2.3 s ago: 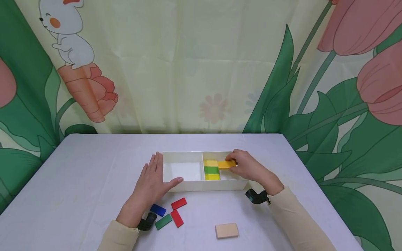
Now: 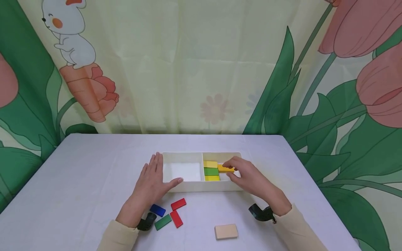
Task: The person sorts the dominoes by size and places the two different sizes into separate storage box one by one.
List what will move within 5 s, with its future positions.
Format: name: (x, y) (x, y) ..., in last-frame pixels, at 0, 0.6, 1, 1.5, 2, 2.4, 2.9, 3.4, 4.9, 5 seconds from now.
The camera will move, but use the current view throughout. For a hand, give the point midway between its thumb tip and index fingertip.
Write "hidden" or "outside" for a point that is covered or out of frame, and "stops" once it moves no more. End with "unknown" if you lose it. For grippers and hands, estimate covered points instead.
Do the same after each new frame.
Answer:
large natural wood domino: (226, 231) (226, 231) (226, 231) (226, 231) (226, 232) (224, 225) (223, 221) (224, 215) (228, 171) (228, 171)
right hand: (227, 172) (230, 189) (231, 201) (226, 219) (224, 232) (226, 230) (225, 224) (227, 218) (230, 174) (229, 174)

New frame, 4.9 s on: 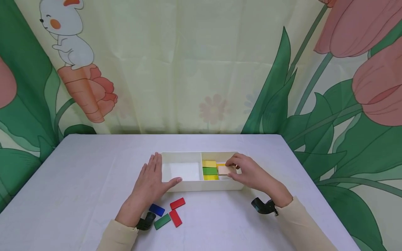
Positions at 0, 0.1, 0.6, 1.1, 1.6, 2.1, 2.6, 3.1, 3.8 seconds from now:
right hand: (229, 173) (228, 173) (229, 174) (228, 174) (225, 175) (223, 170) (230, 166) (234, 164) unknown

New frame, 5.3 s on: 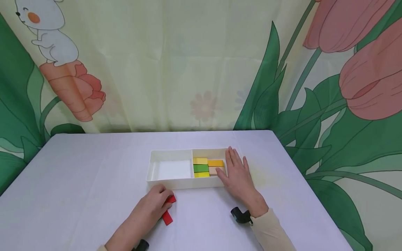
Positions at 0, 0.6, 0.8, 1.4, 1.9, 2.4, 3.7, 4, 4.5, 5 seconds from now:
small red domino: (169, 200) (168, 200) (169, 200) (167, 197) (170, 188) (174, 179) (182, 161) (183, 162) stops
left hand: (174, 204) (173, 203) (173, 204) (173, 202) (175, 192) (178, 182) (186, 164) stops

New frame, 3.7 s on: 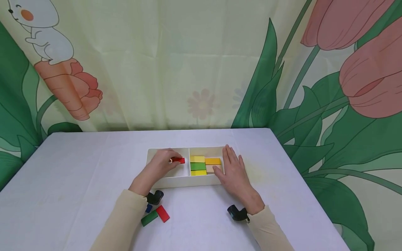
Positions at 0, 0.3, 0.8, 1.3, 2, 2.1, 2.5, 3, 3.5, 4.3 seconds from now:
left hand: (183, 163) (184, 164) (185, 163) (183, 162) (182, 161) (182, 161) (183, 160) (183, 159) (174, 163) (171, 189)

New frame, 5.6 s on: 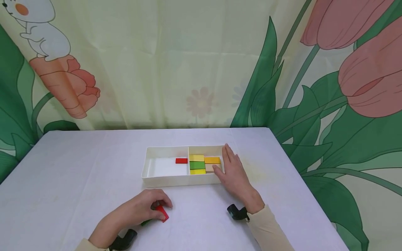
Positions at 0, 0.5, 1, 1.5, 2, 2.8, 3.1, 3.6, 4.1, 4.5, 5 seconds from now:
small red domino: (162, 213) (167, 207) (167, 204) (168, 201) (171, 189) (176, 170) (177, 165) (180, 165) (180, 165) stops
left hand: (170, 216) (172, 209) (170, 208) (170, 203) (173, 192) (177, 172) (179, 168) (182, 167) (182, 166) (182, 166) (184, 164)

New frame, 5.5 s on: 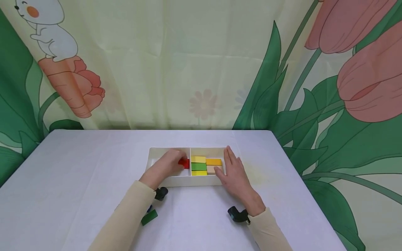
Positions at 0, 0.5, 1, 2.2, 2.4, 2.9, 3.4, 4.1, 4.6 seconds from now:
left hand: (186, 165) (183, 163) (181, 166) (171, 175) (168, 177) (158, 179) (154, 189) (148, 204) (151, 206)

